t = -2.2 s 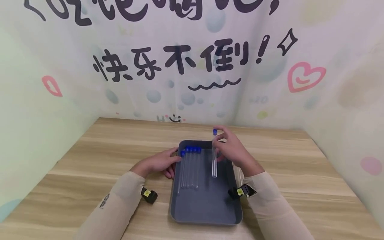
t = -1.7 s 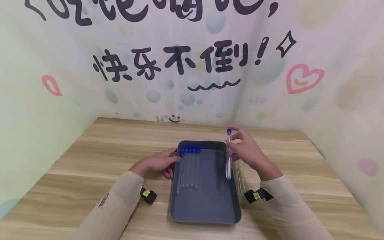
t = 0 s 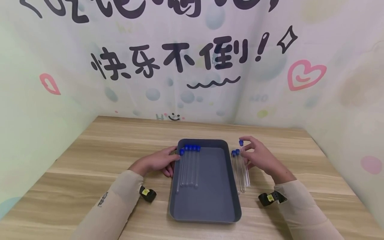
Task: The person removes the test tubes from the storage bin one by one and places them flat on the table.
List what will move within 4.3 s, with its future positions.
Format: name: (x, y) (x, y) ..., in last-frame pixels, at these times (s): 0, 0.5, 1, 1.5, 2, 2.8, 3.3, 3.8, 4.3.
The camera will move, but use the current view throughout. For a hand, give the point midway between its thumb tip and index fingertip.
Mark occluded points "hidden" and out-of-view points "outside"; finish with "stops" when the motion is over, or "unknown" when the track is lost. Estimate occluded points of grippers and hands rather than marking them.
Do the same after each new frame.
clear test tube with blue cap: (245, 164) (247, 165) (246, 167) (246, 169) (246, 170) (245, 170) (239, 157) stops
right hand: (239, 145) (242, 145) (241, 148) (239, 152) (239, 153) (240, 153) (240, 150) (238, 145) (221, 142)

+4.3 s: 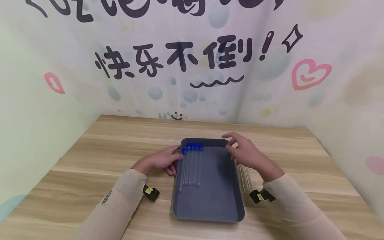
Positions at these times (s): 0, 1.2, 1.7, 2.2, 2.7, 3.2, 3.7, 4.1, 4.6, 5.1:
right hand: (224, 141) (204, 140) (201, 143) (200, 147) (200, 148) (199, 149) stops

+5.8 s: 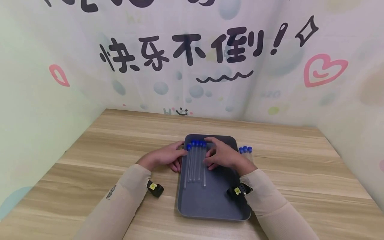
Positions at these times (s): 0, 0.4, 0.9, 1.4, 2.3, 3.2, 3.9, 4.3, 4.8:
clear test tube with blue cap: (204, 164) (204, 164) (204, 164) (206, 164) (206, 163) (207, 160) (209, 157) (210, 155) (213, 149)
right hand: (203, 150) (203, 150) (202, 150) (201, 150) (203, 147) (205, 145) (207, 142) (209, 139) (212, 134)

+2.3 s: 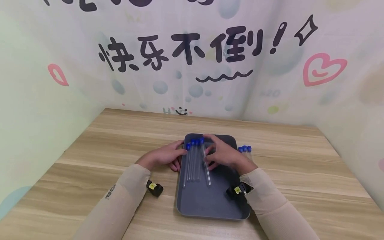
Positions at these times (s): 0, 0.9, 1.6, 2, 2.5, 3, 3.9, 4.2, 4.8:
clear test tube with blue cap: (206, 162) (206, 159) (209, 156) (210, 155) (212, 149) (216, 144) (241, 134) (253, 136) (265, 147)
right hand: (202, 146) (204, 144) (206, 141) (208, 139) (211, 134) (216, 129) (242, 114) (253, 116) (261, 128)

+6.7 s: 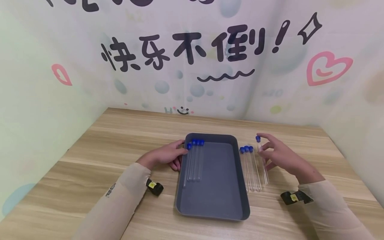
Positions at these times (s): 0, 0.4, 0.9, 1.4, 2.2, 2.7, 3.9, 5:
right hand: (256, 143) (256, 145) (255, 148) (255, 151) (254, 152) (254, 144) (224, 140) (209, 138)

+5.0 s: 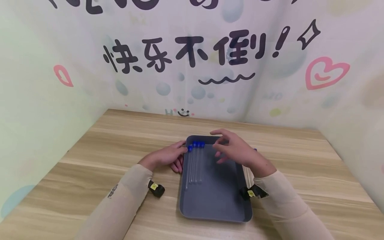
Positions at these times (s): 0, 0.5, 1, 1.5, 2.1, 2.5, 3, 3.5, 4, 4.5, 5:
right hand: (211, 140) (204, 143) (202, 148) (202, 150) (202, 149) (202, 150) (200, 152) stops

